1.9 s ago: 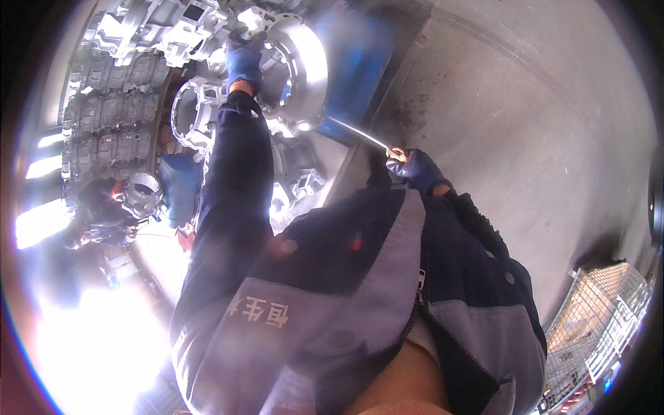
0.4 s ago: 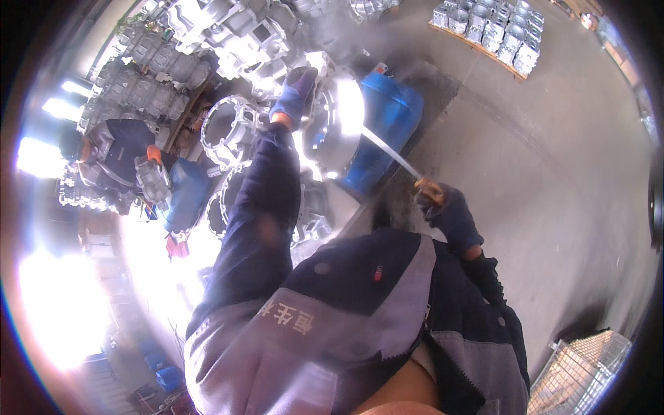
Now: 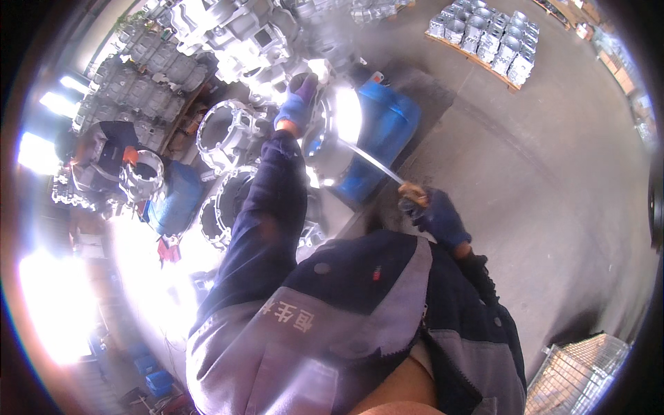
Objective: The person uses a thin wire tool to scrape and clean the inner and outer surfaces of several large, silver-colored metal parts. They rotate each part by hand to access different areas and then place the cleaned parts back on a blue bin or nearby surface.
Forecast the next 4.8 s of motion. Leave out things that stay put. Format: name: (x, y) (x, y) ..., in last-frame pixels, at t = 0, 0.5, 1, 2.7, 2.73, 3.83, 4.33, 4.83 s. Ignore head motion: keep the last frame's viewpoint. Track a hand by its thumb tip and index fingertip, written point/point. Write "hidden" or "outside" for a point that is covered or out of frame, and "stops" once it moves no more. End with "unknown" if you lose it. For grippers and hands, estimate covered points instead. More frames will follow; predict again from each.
thin metal wand tool with orange handle: (409, 189) (412, 181) (413, 162) (411, 148) (406, 147) (423, 136) (413, 130) (422, 134)
left hand: (311, 79)/(314, 78) (309, 80)/(314, 80) (315, 85)/(316, 83) (310, 83)/(314, 86) (310, 83)/(315, 86) (326, 90)/(319, 84) stops
right hand: (407, 203)/(409, 194) (410, 191)/(411, 193) (410, 171)/(408, 171) (403, 159)/(405, 160) (401, 156)/(403, 158) (407, 144)/(407, 143) (405, 135)/(405, 147) (412, 133)/(411, 143)

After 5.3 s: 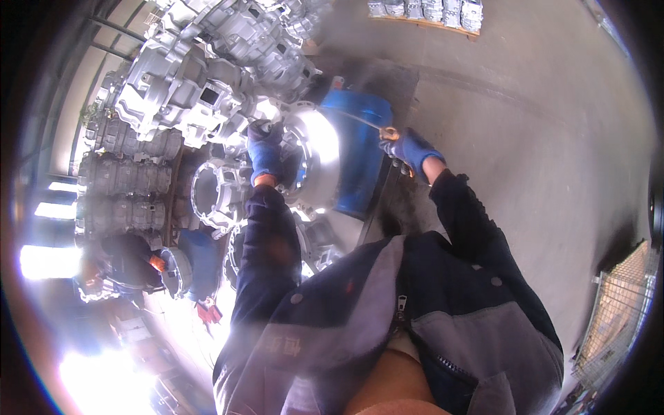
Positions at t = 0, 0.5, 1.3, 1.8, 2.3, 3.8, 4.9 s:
thin metal wand tool with orange handle: (387, 133) (383, 142) (387, 151) (385, 152) (401, 178) (395, 169) (414, 187)
right hand: (379, 140)/(380, 143) (379, 148)/(380, 144) (384, 156)/(381, 152) (381, 165)/(378, 162) (396, 185)/(398, 188) (396, 180)/(409, 173) (410, 198)/(410, 197)

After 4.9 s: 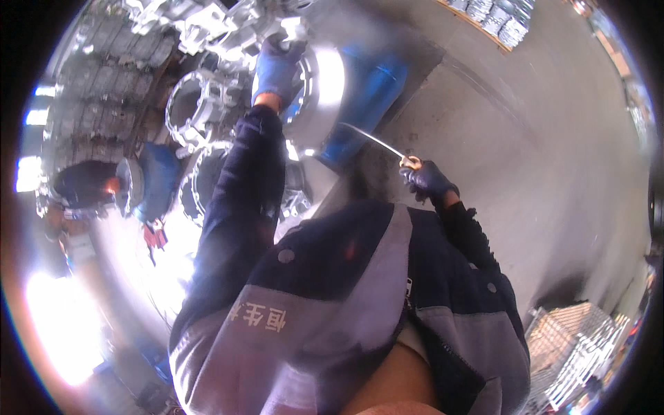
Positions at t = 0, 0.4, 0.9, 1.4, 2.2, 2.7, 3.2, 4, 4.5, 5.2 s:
thin metal wand tool with orange handle: (409, 161) (402, 106) (398, 136) (400, 174) (420, 110) (409, 94) (400, 94) (397, 120) (456, 150) (391, 119)
silver bell-shaped metal housing: (306, 91) (304, 90) (307, 88) (307, 89) (304, 91) (307, 89) (307, 90) (305, 87) (303, 81) (328, 98)
left hand: (303, 45)/(288, 38) (295, 48)/(283, 39) (294, 44)/(281, 36) (295, 43)/(281, 35) (294, 48)/(284, 41) (296, 47)/(285, 39) (290, 46)/(283, 40) (288, 40)/(278, 30) (301, 34)/(283, 31) (282, 128)/(295, 118)
right hand: (402, 170)/(401, 168) (393, 113)/(392, 112) (390, 142)/(389, 145) (393, 182)/(394, 182) (411, 116)/(408, 116) (397, 97)/(397, 99) (392, 95)/(389, 98) (392, 127)/(388, 122) (450, 152)/(444, 153) (389, 136)/(398, 128)

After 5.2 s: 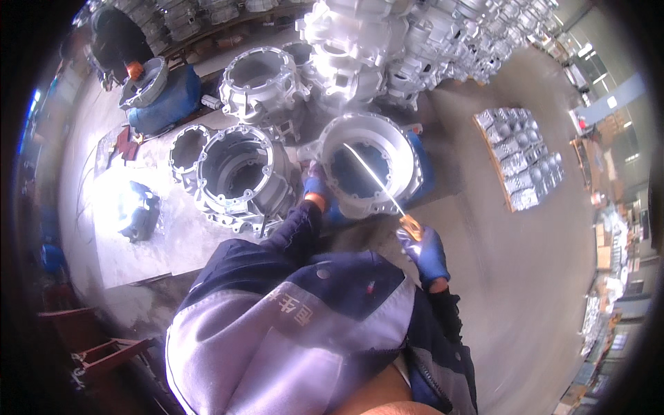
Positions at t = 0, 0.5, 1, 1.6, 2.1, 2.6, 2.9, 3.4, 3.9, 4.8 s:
thin metal wand tool with orange handle: (409, 223) (342, 118) (470, 225) (435, 328) (443, 298) (431, 297) (426, 297) (425, 293) (433, 282) (417, 305)
silver bell-shaped metal housing: (363, 166) (355, 169) (367, 165) (370, 158) (318, 249) (232, 51) (243, 53) (251, 52) (257, 59) (257, 59)
silver metal housing with lugged rim: (241, 171) (241, 171) (241, 171) (241, 171) (241, 171) (241, 171) (241, 171) (241, 171) (232, 167) (330, 125)
left hand: (310, 160)/(324, 159) (324, 177)/(310, 167) (361, 193)/(362, 171) (387, 181)/(384, 175) (300, 227)/(315, 202) (220, 26)/(218, 23) (257, 63)/(255, 62) (253, 78)/(256, 77) (251, 164)/(241, 158) (304, 106)/(307, 101)
right hand: (400, 235)/(407, 233) (334, 124)/(352, 124) (461, 237)/(468, 243) (418, 333)/(424, 323) (434, 300)/(432, 295) (425, 295)/(423, 292) (414, 296)/(417, 292) (421, 289)/(417, 287) (415, 292)/(415, 289) (406, 304)/(410, 298)

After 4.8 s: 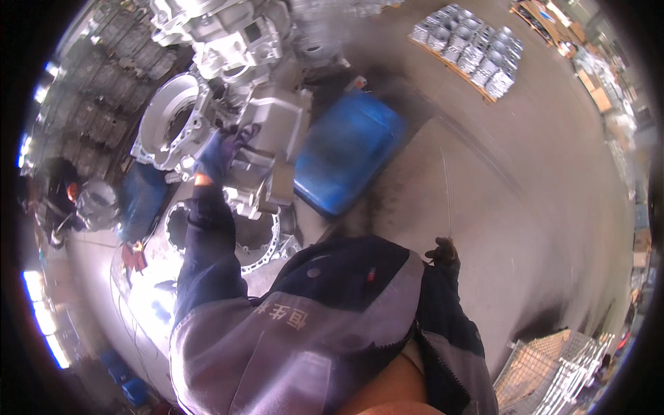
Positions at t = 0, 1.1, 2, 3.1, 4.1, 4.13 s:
thin metal wand tool with orange handle: (449, 243) (380, 133) (387, 186) (422, 253) (410, 223) (408, 221)
silver metal housing with lugged rim: (261, 145) (331, 144) (336, 153) (342, 146) (335, 145) (336, 144)
left hand: (238, 138)/(238, 132) (334, 187)/(325, 165) (322, 253)/(320, 246) (365, 162)/(350, 153) (337, 164)/(327, 155) (337, 164)/(327, 155)
right hand: (438, 248)/(439, 240) (374, 144)/(388, 141) (384, 200)/(398, 195) (415, 259)/(414, 261) (400, 227)/(399, 224) (399, 228)/(397, 223)

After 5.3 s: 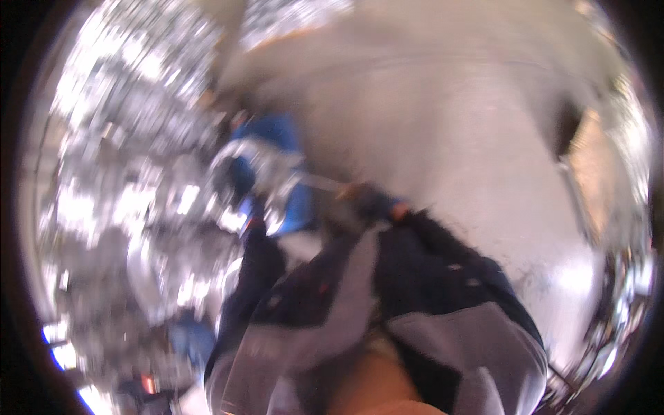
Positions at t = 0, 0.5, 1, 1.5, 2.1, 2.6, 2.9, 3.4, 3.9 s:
thin metal wand tool with orange handle: (345, 190) (338, 185) (341, 184) (363, 182) (355, 187) (370, 182) (370, 192) (364, 198) (383, 199)
right hand: (344, 203)/(340, 200) (343, 197)/(341, 192) (338, 197)/(336, 193) (354, 203)/(344, 194) (359, 204)/(349, 193) (371, 192)/(368, 189) (376, 214)/(366, 204) (370, 214)/(358, 201) (382, 211)/(377, 202)

